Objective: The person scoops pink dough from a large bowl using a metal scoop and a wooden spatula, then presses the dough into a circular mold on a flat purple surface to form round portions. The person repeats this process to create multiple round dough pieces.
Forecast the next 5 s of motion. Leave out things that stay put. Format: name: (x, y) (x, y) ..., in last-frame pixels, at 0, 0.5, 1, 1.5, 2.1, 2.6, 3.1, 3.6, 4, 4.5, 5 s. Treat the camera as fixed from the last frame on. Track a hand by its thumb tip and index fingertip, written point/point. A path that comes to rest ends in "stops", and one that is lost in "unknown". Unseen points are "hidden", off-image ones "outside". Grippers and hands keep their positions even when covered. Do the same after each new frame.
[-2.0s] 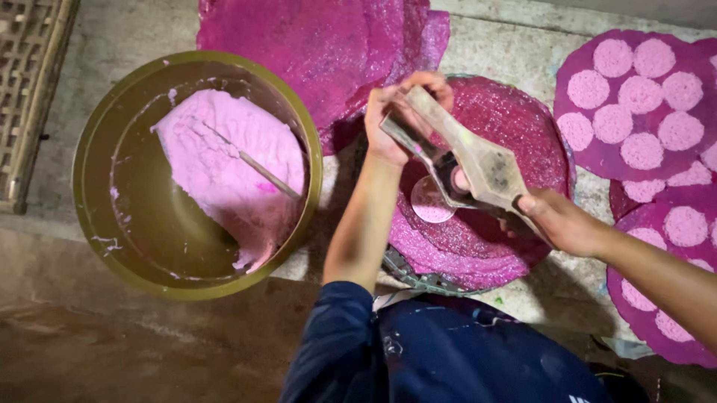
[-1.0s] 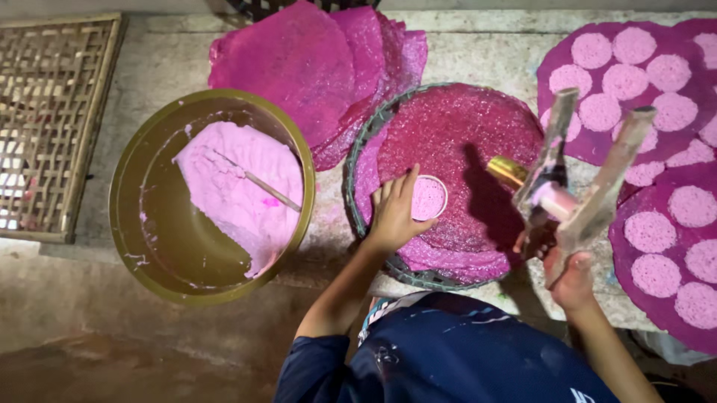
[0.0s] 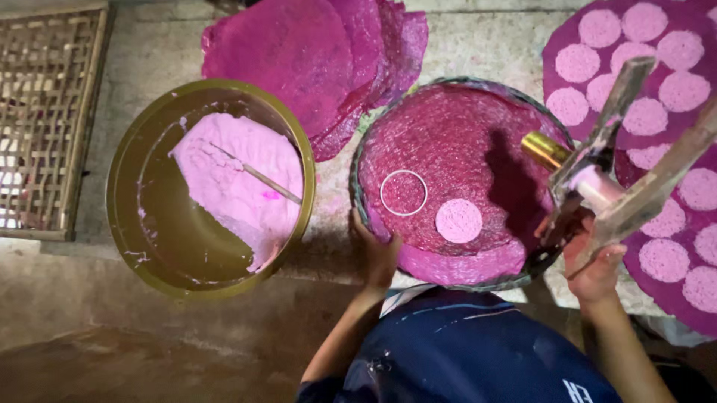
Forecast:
wooden press handle with brass barrel: (577, 174) (547, 181) (426, 227) (398, 207) (393, 193) (407, 188) (397, 196) (481, 175) (522, 179) (514, 177) (420, 224)
wooden press handle with white plunger: (636, 204) (605, 210) (461, 201) (412, 185) (406, 178) (421, 170) (421, 182) (525, 174) (567, 178) (559, 176) (440, 199)
white ring mold: (403, 193) (413, 207) (398, 210) (398, 210) (398, 210) (398, 210) (398, 210) (408, 213) (399, 159) (405, 196) (403, 203)
round woven tray lined with purple mats: (459, 185) (444, 187) (444, 187) (444, 187) (444, 187) (444, 187) (444, 187) (444, 187) (448, 191) (472, 185) (472, 185)
left hand: (400, 233)/(349, 209) (414, 236)/(417, 231) (330, 165)/(374, 121) (312, 163)/(329, 153) (314, 134)/(326, 138) (332, 132)/(342, 133) (331, 136)/(359, 127) (418, 240)/(394, 174) (363, 162)/(336, 130) (386, 227)/(398, 213) (357, 150)/(372, 138)
right hand: (626, 254)/(563, 210) (587, 262)/(545, 213) (498, 213)/(486, 252) (439, 197)/(457, 229) (432, 193)/(440, 194) (447, 185)/(460, 203) (449, 201)/(442, 191) (545, 228)/(504, 214) (580, 237)/(536, 221) (574, 224)/(524, 211) (475, 205)/(477, 245)

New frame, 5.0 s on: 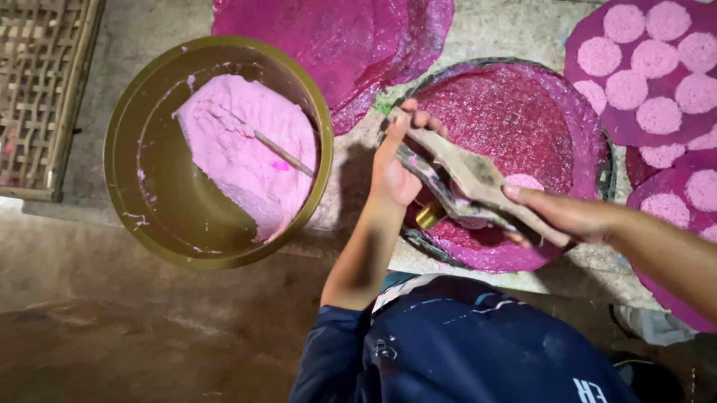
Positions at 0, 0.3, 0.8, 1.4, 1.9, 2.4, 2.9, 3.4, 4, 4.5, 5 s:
wooden press handle with brass barrel: (454, 201) (438, 178) (441, 173) (447, 178) (443, 165) (461, 153) (521, 148) (555, 143) (356, 372) (187, 290) (202, 218)
wooden press handle with white plunger: (477, 177) (449, 155) (452, 153) (454, 158) (454, 146) (481, 142) (551, 149) (590, 139) (392, 393) (320, 305) (185, 127)
white ring mold: (431, 181) (430, 186) (430, 186) (430, 186) (430, 186) (436, 189) (441, 192) (467, 139) (444, 139) stops
narrow wooden spatula: (283, 153) (283, 153) (283, 153) (283, 153) (283, 153) (283, 153) (283, 153) (283, 153) (283, 153) (283, 153) (289, 124)
left hand: (396, 118)/(412, 106) (354, 115)/(369, 124) (364, 119)/(376, 130) (372, 115)/(380, 129) (377, 98)/(383, 113) (398, 167)/(404, 155) (447, 216)/(422, 159) (480, 170)/(463, 90) (385, 330)/(394, 328) (210, 287)/(212, 262) (228, 219)/(224, 208)
right hand: (511, 185)/(506, 227) (483, 159)/(511, 194) (482, 159)/(508, 179) (483, 162)/(499, 184) (487, 150)/(491, 156) (514, 154)/(514, 173) (575, 184)/(535, 192) (579, 193)/(566, 197) (410, 395)/(409, 352) (348, 284)/(334, 251) (288, 152)/(292, 128)

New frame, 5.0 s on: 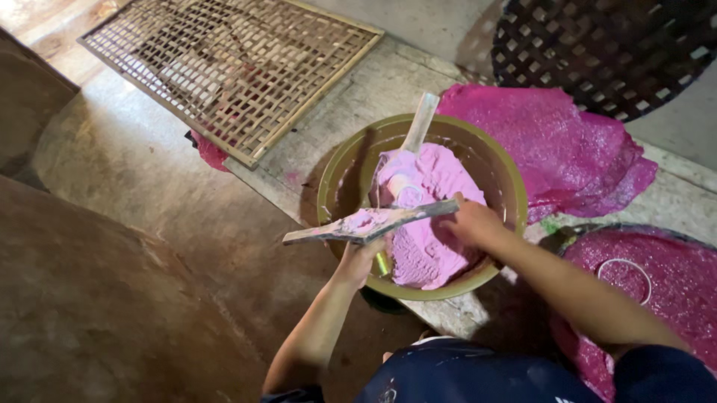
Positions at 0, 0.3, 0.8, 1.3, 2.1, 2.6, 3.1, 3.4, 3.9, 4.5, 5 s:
wooden press handle with brass barrel: (367, 227) (334, 220) (359, 223) (358, 196) (351, 218) (381, 205) (403, 217) (389, 229) (365, 222) (481, 270) (590, 310)
wooden press handle with white plunger: (406, 162) (364, 163) (403, 165) (371, 136) (367, 162) (382, 136) (443, 159) (444, 184) (382, 183) (596, 222) outside
narrow wooden spatula: (469, 201) (479, 189) (486, 167) (460, 214) (425, 212) (433, 209) (448, 208) (426, 233) (422, 221) (374, 230) (374, 230)
left hand: (386, 239)/(387, 230) (356, 232)/(356, 222) (372, 239)/(376, 226) (379, 198)/(376, 185) (389, 204)/(382, 198) (399, 206)/(387, 176) (414, 204)/(392, 167) (401, 231)/(406, 227) (369, 221)/(361, 196) (493, 308)/(495, 267) (611, 341)/(617, 319)
right hand: (447, 219)/(459, 203) (499, 201)/(496, 198) (511, 181)/(486, 157) (476, 224)/(463, 208) (468, 238)/(452, 213) (452, 225)/(444, 200) (459, 217)/(459, 213) (460, 245)/(456, 232) (456, 236)/(453, 228) (653, 227)/(566, 188) outside

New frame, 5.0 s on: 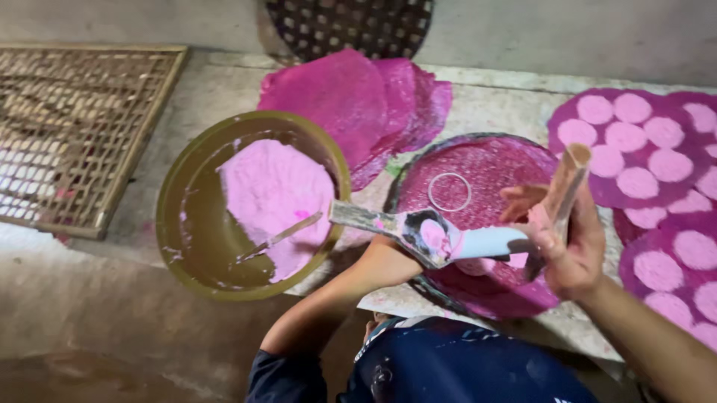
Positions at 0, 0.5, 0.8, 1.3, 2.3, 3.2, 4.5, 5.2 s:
wooden press handle with brass barrel: (423, 237) (467, 262) (466, 273) (556, 205) (465, 246) (462, 214) (442, 201) (548, 196)
wooden press handle with white plunger: (547, 224) (531, 269) (506, 262) (614, 218) (501, 234) (483, 202) (467, 197) (585, 205)
white ring mold: (449, 191) (449, 191) (449, 191) (449, 191) (449, 191) (449, 191) (449, 191) (462, 185)
round woven tray lined with purple mats: (487, 224) (487, 224) (487, 224) (484, 227) (502, 213) stops
left hand: (446, 256)/(445, 235) (485, 285)/(490, 267) (483, 289)/(493, 260) (416, 192)/(403, 184) (398, 162)/(445, 153) (400, 154)/(413, 163) (395, 135)/(416, 140) (460, 217)/(456, 163)
right hand: (540, 227)/(571, 161) (531, 284)/(538, 247) (526, 297)/(513, 214) (586, 282)/(548, 240) (539, 256)/(496, 266) (502, 216)/(523, 250) (492, 221)/(487, 219) (599, 243)/(559, 234)

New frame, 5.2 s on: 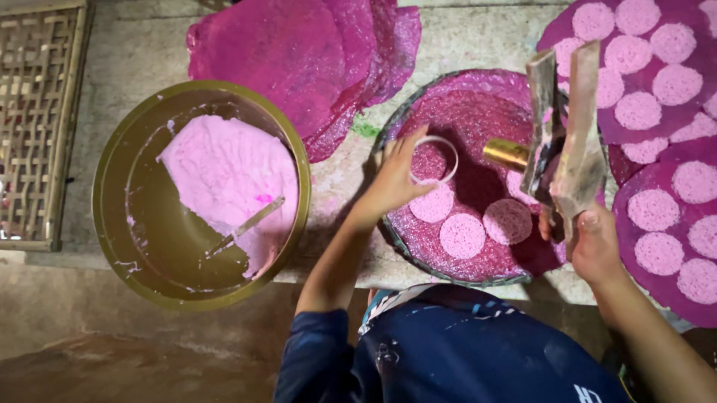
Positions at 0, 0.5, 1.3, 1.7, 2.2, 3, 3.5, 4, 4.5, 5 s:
wooden press handle with brass barrel: (536, 157) (492, 159) (437, 159) (419, 153) (467, 111) (309, 386) (208, 315) (169, 315) (174, 310) (150, 298)
wooden press handle with white plunger: (579, 166) (529, 160) (450, 139) (429, 134) (490, 90) outside (212, 243) (118, 268) (127, 268) (103, 257)
white ring mold: (432, 160) (426, 156) (423, 163) (423, 163) (421, 157) (346, 250) stops
narrow wooden spatula: (245, 226) (245, 226) (245, 226) (245, 226) (245, 226) (245, 226) (241, 234) (236, 241) (258, 247) (286, 255)
left hand: (437, 188)/(425, 125) (426, 143)/(407, 105) (367, 95)/(376, 112) (352, 82)/(360, 101) (448, 138)/(437, 78) (299, 358)/(315, 332) (213, 329)/(233, 303) (173, 286)/(155, 286) (177, 282)/(164, 281) (163, 272)/(127, 276)
right hand: (595, 217)/(549, 197) (550, 193)/(524, 213) (474, 144)/(497, 167) (457, 144)/(463, 152) (526, 117)/(540, 105) outside/(365, 384) (232, 187)/(185, 195) (261, 233)/(247, 223) (262, 233)/(269, 229) (316, 245)/(288, 242)

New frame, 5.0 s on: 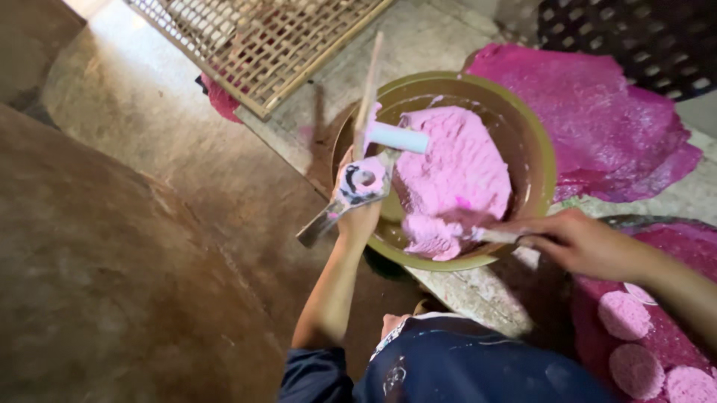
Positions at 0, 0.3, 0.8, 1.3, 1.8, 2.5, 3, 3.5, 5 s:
wooden press handle with brass barrel: (363, 181) (416, 198) (394, 170) (406, 159) (420, 163) (428, 199) (421, 191) (414, 194) (375, 155)
wooden press handle with white plunger: (370, 129) (464, 142) (419, 116) (413, 80) (458, 88) (503, 161) (488, 144) (470, 139) (421, 78)
narrow wooden spatula: (484, 234) (517, 189) (507, 175) (502, 190) (512, 166) (569, 198) hidden hidden (523, 108)
left hand: (387, 172)/(369, 154) (446, 198)/(435, 165) (428, 172)/(426, 161) (427, 155)/(420, 123) (420, 140)/(407, 96) (454, 210)/(459, 180) (448, 207)/(449, 177) (440, 199)/(438, 160) (401, 177)/(411, 154)
right hand: (521, 245)/(492, 226) (573, 202)/(544, 185) (572, 214)/(533, 180) (504, 206)/(494, 175) (523, 187)/(508, 161) (497, 218)/(465, 194) (488, 201)/(483, 196) (475, 203)/(479, 198) (538, 125)/(521, 100)

